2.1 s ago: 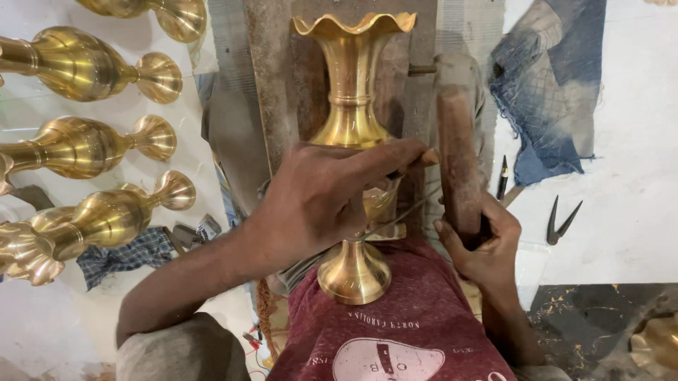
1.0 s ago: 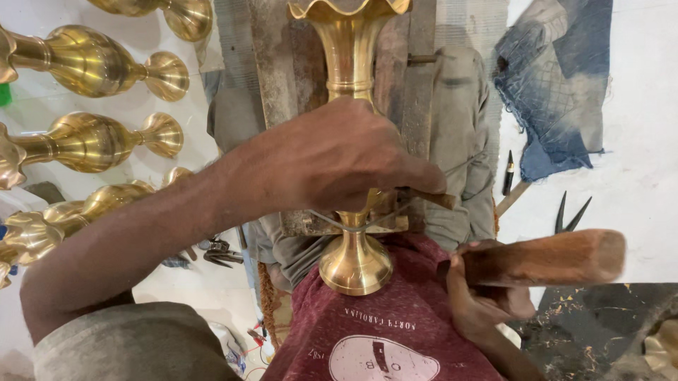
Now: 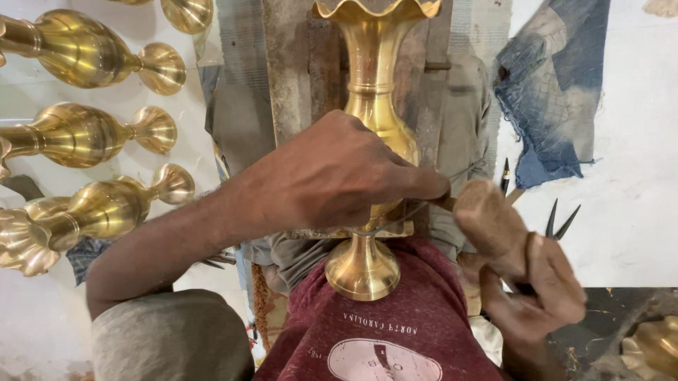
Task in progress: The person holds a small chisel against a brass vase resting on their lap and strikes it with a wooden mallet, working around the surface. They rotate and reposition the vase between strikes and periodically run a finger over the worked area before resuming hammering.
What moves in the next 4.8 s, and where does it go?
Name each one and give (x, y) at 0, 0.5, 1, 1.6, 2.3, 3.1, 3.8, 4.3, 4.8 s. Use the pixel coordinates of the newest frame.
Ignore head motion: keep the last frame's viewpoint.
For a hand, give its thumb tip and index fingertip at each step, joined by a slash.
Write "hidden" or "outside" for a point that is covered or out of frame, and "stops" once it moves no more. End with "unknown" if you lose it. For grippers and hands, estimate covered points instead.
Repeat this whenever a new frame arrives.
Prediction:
small chisel: (438, 200) (392, 178) hidden hidden (426, 225) (401, 191) (387, 186) (377, 182) (418, 191)
wooden block mallet: (500, 235) (545, 179) (480, 166) (497, 184) (480, 254) (584, 218) (470, 170) (459, 156) (545, 219)
left hand: (397, 176)/(440, 177) (349, 198)/(379, 158) (336, 198)/(337, 170) (371, 184)/(416, 165) (415, 188)/(446, 204) (368, 192)/(398, 170) (327, 199)/(321, 170) (366, 200)/(364, 167) (383, 188)/(414, 172)
right hand: (490, 254)/(501, 254) (554, 248)/(551, 182) (611, 212)/(534, 156) (527, 231)/(559, 182) (461, 267)/(478, 257) (511, 248)/(529, 220) (575, 223)/(529, 169) (490, 213)/(498, 153) (541, 249)/(561, 218)

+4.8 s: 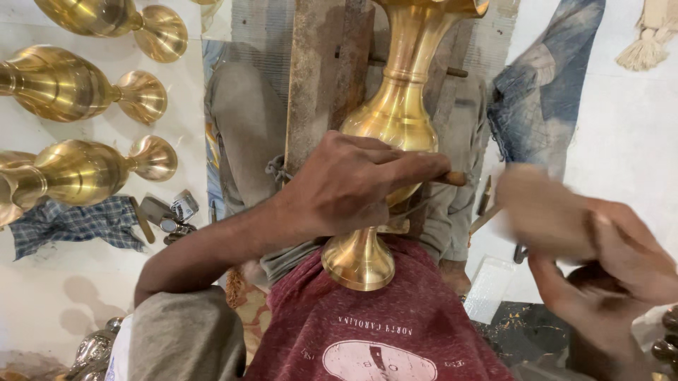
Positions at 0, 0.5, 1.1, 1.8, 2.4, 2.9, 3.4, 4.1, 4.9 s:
small chisel: (443, 177) (444, 220) (425, 225) (394, 179) (289, 140) (423, 181) (452, 195) (448, 210) (419, 246)
wooden block mallet: (551, 217) (494, 267) (531, 317) (576, 198) (366, 227) (374, 325) (569, 202) (505, 255) (475, 311)
left hand: (407, 172)/(442, 158) (416, 177)/(424, 193) (410, 193)/(433, 208) (381, 179)/(397, 161) (292, 147)/(293, 124) (383, 181)/(431, 159) (400, 190)/(460, 178) (416, 194)/(453, 194) (422, 208)/(420, 223)
right hand: (544, 245)/(567, 216) (475, 281)/(510, 279) (470, 282)/(491, 277) (541, 250)/(558, 210) (456, 272)/(420, 208) (394, 290)/(392, 270) (512, 256)/(547, 224) (478, 274)/(502, 260) (448, 264)/(476, 260)

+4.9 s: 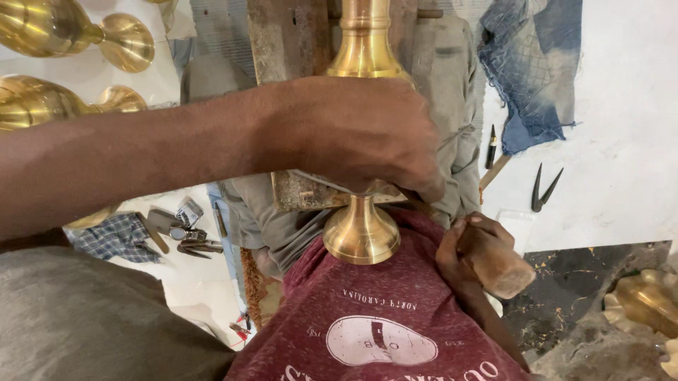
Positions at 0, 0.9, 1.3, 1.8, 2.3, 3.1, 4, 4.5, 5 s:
small chisel: (415, 199) (425, 166) (409, 150) (391, 131) (339, 149) (426, 143) (434, 186) (422, 197) (403, 196)
wooden block mallet: (493, 260) (633, 235) (522, 160) (542, 105) (464, 96) (547, 120) (537, 232) (491, 231) (543, 278)
left hand: (411, 157)/(412, 174) (388, 149)/(430, 150) (390, 152)/(414, 133) (352, 150)/(369, 122) (333, 166)/(328, 130) (402, 158)/(426, 124) (408, 169)/(441, 162) (400, 160)/(434, 178) (391, 167)/(401, 181)
right hand: (458, 217)/(486, 208) (551, 212)/(567, 196) (576, 191)/(610, 140) (590, 167)/(525, 122) (527, 103)/(521, 43) (496, 184)/(518, 149) (496, 243)/(533, 228) (473, 250)/(491, 240) (463, 244)/(476, 239)

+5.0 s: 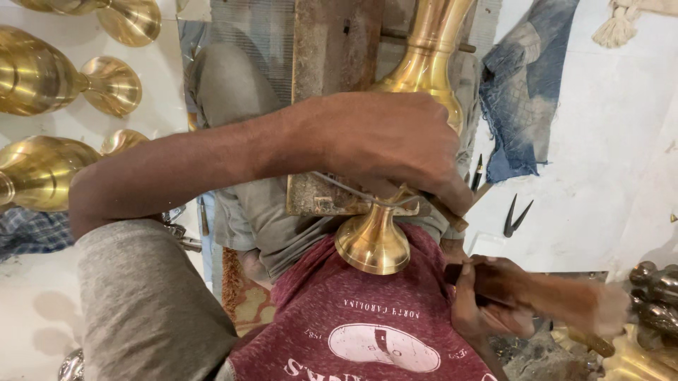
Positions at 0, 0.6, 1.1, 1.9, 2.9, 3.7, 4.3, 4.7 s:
small chisel: (443, 211) (438, 206) (430, 183) (418, 145) hidden (487, 198) (464, 164) (458, 165)
wooden block mallet: (540, 294) (575, 285) (506, 163) (525, 111) (515, 151) (542, 248) (491, 175) (670, 154)
left hand: (435, 183)/(442, 197) (425, 165)/(459, 190) (377, 150)/(402, 143) (424, 154)/(426, 125) (403, 181)/(439, 147) (461, 196)/(491, 181) (402, 172)/(465, 142) (408, 184)/(452, 146)
right hand: (468, 259)/(482, 256) (516, 263)/(534, 259) (556, 210)/(575, 164) (486, 165)/(521, 110) (585, 206)/(596, 128) (482, 239)/(516, 228) (488, 215)/(520, 177) (580, 211)/(592, 161)

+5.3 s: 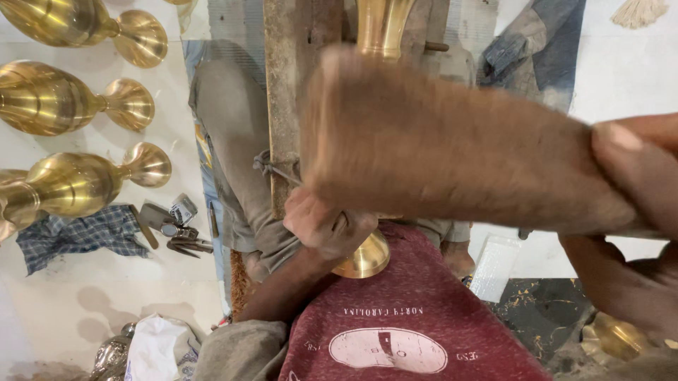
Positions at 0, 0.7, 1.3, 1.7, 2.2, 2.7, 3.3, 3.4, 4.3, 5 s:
small chisel: (408, 167) (412, 170) (422, 187) (388, 173) (405, 188) (424, 205) (334, 120) (342, 124) (370, 178) (324, 169)
wooden block mallet: (466, 153) (470, 211) (548, 208) (534, 192) (488, 201) (557, 268) (368, 298) (363, 299) (535, 197) (421, 149)
left hand: (366, 196)/(356, 179) (374, 163)/(423, 157) (397, 198)/(424, 171) (361, 168)/(379, 158) (395, 186)/(408, 165) (392, 184)/(425, 184) (349, 148)/(330, 105) (356, 152)/(337, 105) (367, 192)/(367, 161) (324, 173)/(313, 152)
right hand: (551, 218)/(500, 162) (455, 250)/(490, 211) (512, 238)/(544, 217) (547, 242)/(541, 210) (507, 231)/(531, 209) (485, 246)/(503, 246) (377, 265)/(380, 258) (369, 272)/(373, 262) (526, 254)/(524, 195) (524, 200)/(451, 131)

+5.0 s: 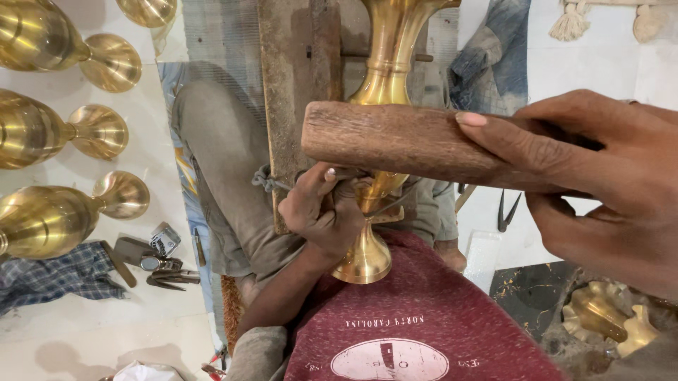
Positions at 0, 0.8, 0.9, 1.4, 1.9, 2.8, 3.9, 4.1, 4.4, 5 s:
small chisel: (341, 175) (390, 192) (396, 194) (426, 205) (445, 199) hidden (410, 97) (406, 99) (414, 103) (429, 113)
wooden block mallet: (440, 146) (439, 175) (451, 178) (531, 251) (460, 202) (471, 250) (472, 129) (473, 90) (496, 76) (498, 119)
left hand: (339, 179)/(332, 159) (362, 194)/(358, 175) (358, 191)/(366, 167) (395, 189)/(426, 185) (419, 187)/(445, 191) (423, 197)/(409, 200) (394, 123)/(408, 72) (388, 133)/(398, 71) (383, 136)/(397, 73) (406, 152)/(439, 77)
right hand: (535, 183)/(472, 126) (540, 204)/(489, 141) (541, 211)/(485, 162) (486, 232)/(516, 223) (428, 217)/(434, 214) (430, 220)/(444, 214) (465, 174)/(492, 125) (507, 145)/(516, 76) (571, 103)/(544, 27) (542, 153)/(539, 85)

